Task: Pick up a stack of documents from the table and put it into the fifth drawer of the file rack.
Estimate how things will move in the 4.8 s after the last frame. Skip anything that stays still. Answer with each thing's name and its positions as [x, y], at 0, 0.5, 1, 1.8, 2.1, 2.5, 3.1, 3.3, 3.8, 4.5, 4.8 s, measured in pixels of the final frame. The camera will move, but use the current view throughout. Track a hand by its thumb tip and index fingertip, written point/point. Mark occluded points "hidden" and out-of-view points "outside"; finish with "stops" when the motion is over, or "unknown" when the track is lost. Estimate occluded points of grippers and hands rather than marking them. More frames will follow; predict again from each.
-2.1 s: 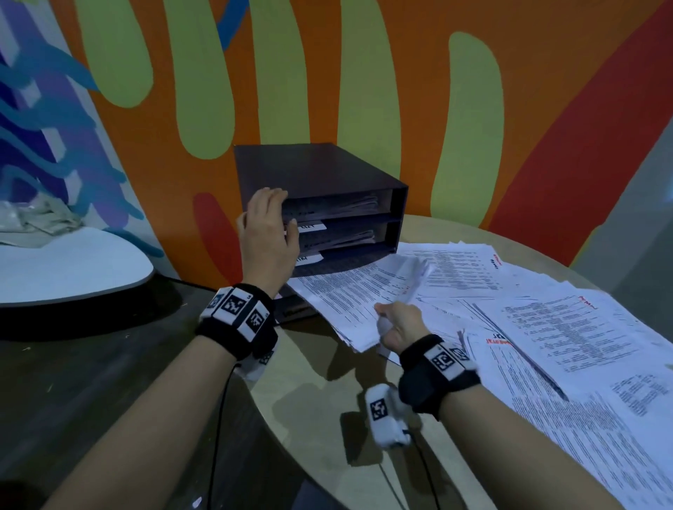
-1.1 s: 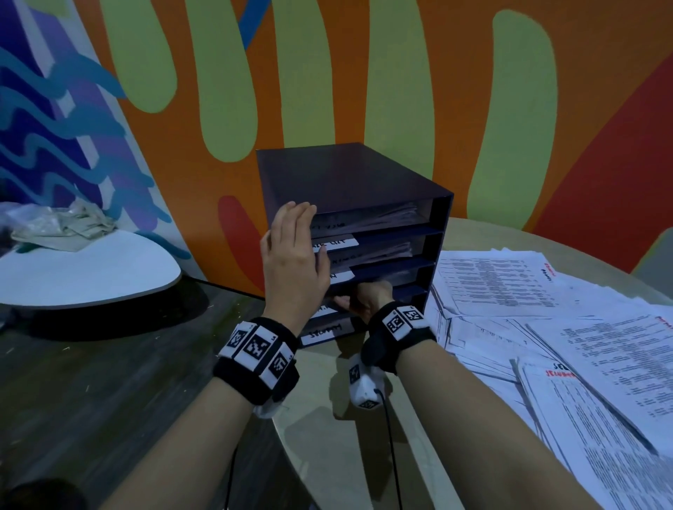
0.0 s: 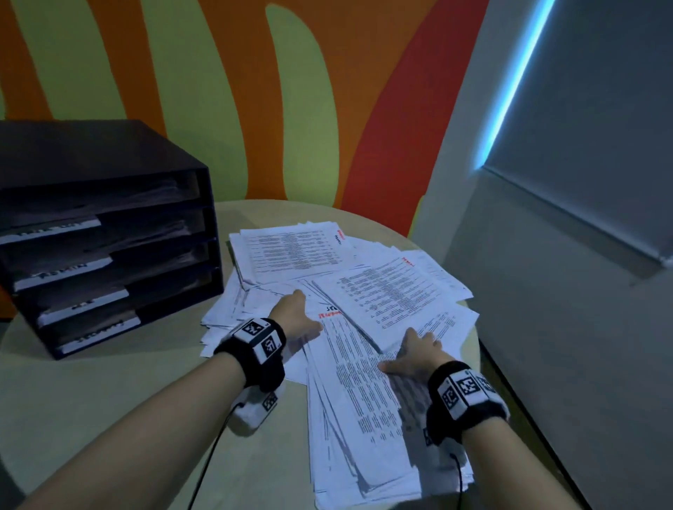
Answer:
stack of documents marked SECURITY: [366, 391] [366, 391] [293, 402] [202, 337] [238, 336] [357, 358] [323, 365] [325, 362] [322, 363] [315, 365] [304, 359]
left hand: [323, 324]/[303, 301] [285, 325]/[287, 302] [230, 340]/[226, 318] [199, 229]/[194, 237] [199, 232]/[202, 239] [219, 322]/[224, 309] [223, 295]/[216, 301] [205, 284]/[207, 286] [211, 338]/[196, 304] [180, 273]/[184, 277] [196, 333]/[187, 334]
right hand: [378, 366]/[413, 339] [363, 379]/[399, 343] [336, 396]/[365, 355] [312, 302]/[363, 277] [304, 317]/[303, 309] [398, 339]/[404, 333] [372, 343]/[375, 335] [379, 343]/[386, 333] [375, 342]/[381, 332] [377, 341]/[380, 331] [359, 339]/[365, 333]

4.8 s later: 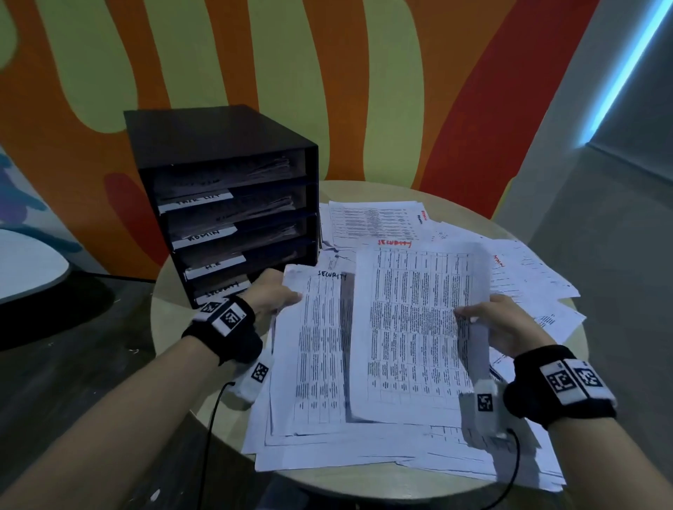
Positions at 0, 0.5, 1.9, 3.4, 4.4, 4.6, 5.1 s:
stack of documents marked SECURITY: [412, 328] [361, 305] [439, 327] [383, 241] [344, 262] [345, 267] [320, 316]
left hand: [300, 297]/[294, 298] [316, 226]/[330, 245] [272, 227]/[267, 216] [333, 220]/[338, 220] [286, 253]/[282, 233] [280, 252]/[266, 229] [189, 186]/[176, 154]
right hand: [455, 318]/[458, 313] [407, 299]/[405, 292] [487, 322]/[486, 314] [421, 222]/[467, 183] [397, 274]/[399, 252] [399, 276]/[397, 273] [382, 324]/[378, 317]

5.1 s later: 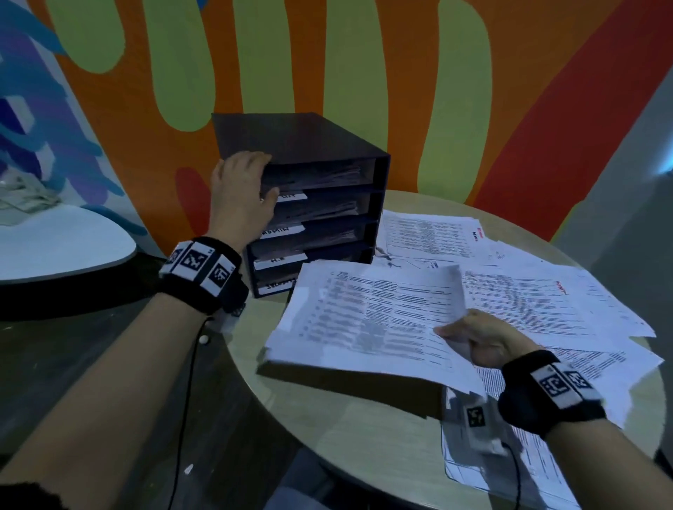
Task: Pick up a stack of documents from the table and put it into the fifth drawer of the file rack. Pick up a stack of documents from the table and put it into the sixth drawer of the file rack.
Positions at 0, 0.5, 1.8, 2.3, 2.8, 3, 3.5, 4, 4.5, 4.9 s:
stack of documents marked SECURITY: [373, 321] [346, 289] hidden hidden hidden hidden hidden hidden hidden hidden
stack of documents marked ADMIN: [526, 305] [526, 305] [526, 305] [526, 305] [526, 305] [526, 305] [519, 309] [521, 336] [566, 368] [532, 373]
left hand: [273, 184]/[265, 155] [267, 190]/[267, 158] [267, 198]/[268, 162] [391, 214]/[382, 190] [443, 323]/[451, 274] [428, 320]/[461, 284] [444, 319]/[447, 303] [481, 379]/[450, 350] [504, 308]/[487, 310] [508, 315]/[479, 308]
right hand: [437, 336]/[432, 329] [368, 311]/[374, 310] [305, 268]/[305, 267] [467, 269]/[475, 268] [567, 324]/[604, 345] [561, 321]/[569, 330] [559, 346]/[572, 349] [557, 370]/[572, 369] [634, 399]/[626, 383] [597, 359]/[619, 369]

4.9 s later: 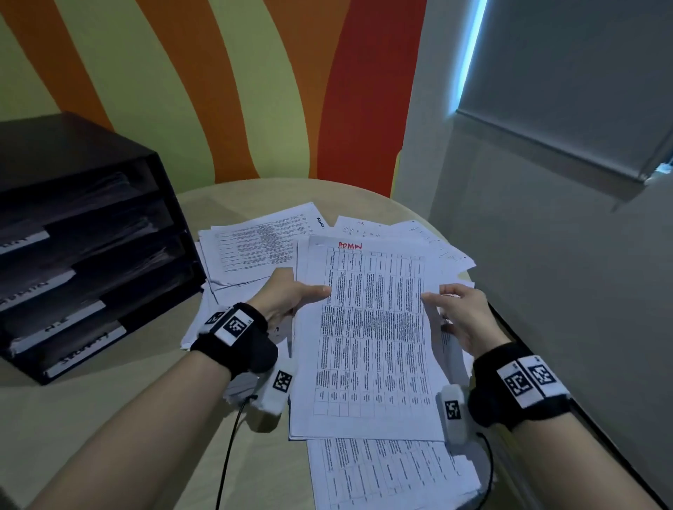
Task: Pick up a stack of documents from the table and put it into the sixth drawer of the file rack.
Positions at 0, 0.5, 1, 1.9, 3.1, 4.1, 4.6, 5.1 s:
stack of documents marked ADMIN: [368, 336] [374, 338] [346, 346] [344, 341] [369, 234] [442, 312] [448, 313] [465, 308]
left hand: [338, 289]/[319, 287] [276, 292]/[254, 295] [276, 264]/[269, 294] [235, 256]/[250, 268] [280, 287]/[270, 269] [295, 317]/[276, 305] [337, 318]/[317, 301] [300, 233]/[306, 229]
right hand: [420, 296]/[435, 298] [465, 305]/[463, 296] [405, 295]/[421, 298] [406, 296]/[399, 296] [401, 255]/[401, 248] [478, 332]/[482, 320] [489, 333]/[488, 318] [503, 333]/[500, 315]

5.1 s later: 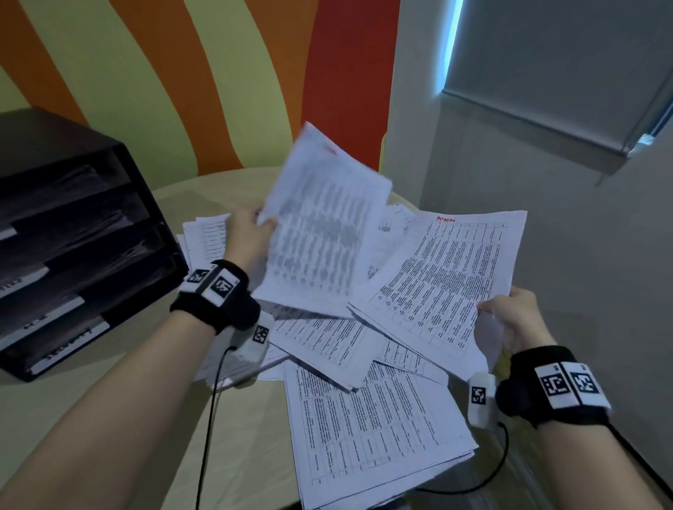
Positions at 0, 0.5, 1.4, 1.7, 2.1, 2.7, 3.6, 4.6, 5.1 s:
stack of documents marked ADMIN: [444, 286] [384, 262] [451, 305] [452, 306] [453, 307] [451, 307] [362, 288] [236, 243] [214, 231]
left hand: [276, 219]/[282, 215] [325, 241]/[323, 238] [326, 307]/[279, 256] [321, 298]/[278, 255] [331, 291]/[311, 276] [312, 265]/[315, 260] [301, 278]/[297, 256] [194, 202]/[185, 222] [110, 233]/[33, 187]
right hand: [482, 309]/[478, 291] [448, 258]/[430, 264] [508, 317]/[498, 301] [510, 315]/[500, 298] [512, 318]/[502, 301] [514, 319]/[502, 304] [430, 246]/[411, 261] [297, 185]/[319, 92] [273, 201]/[269, 207]

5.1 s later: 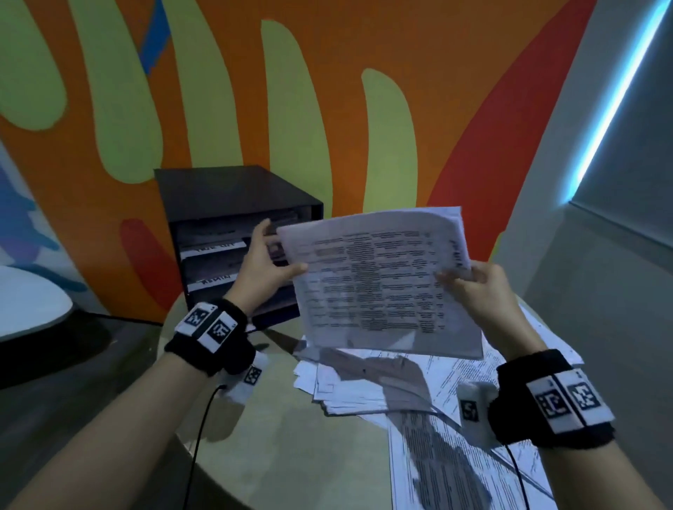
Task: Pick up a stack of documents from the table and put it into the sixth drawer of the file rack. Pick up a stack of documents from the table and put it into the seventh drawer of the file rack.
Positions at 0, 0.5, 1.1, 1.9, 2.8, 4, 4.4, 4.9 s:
stack of documents marked ADMIN: [381, 282] [349, 309] [348, 307] [322, 282] [269, 258] hidden hidden hidden
left hand: [310, 263]/[274, 221] [291, 294]/[289, 279] [269, 298]/[270, 282] [240, 314]/[230, 288] [180, 222]/[192, 208] [186, 229]/[196, 209] [314, 272]/[321, 266] [429, 362]/[420, 344]
right hand: [435, 272]/[432, 276] [404, 312]/[406, 290] [403, 315]/[396, 313] [375, 305]/[376, 300] [282, 270]/[282, 264] [270, 258]/[269, 260] [411, 289]/[412, 288] [543, 402]/[584, 416]

